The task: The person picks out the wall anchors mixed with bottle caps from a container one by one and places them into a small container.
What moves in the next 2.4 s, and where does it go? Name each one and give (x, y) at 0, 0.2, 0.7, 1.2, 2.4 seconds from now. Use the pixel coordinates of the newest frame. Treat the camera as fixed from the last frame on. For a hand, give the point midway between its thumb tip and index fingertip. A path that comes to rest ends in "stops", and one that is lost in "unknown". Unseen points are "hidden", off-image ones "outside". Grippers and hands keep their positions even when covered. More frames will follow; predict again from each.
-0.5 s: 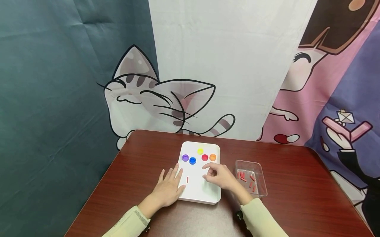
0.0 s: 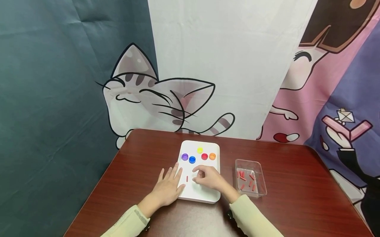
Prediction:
small red wall anchor: (187, 178) (187, 178) (187, 178) (187, 178) (220, 169)
right hand: (193, 177) (189, 178) (187, 180) (186, 180) (218, 171)

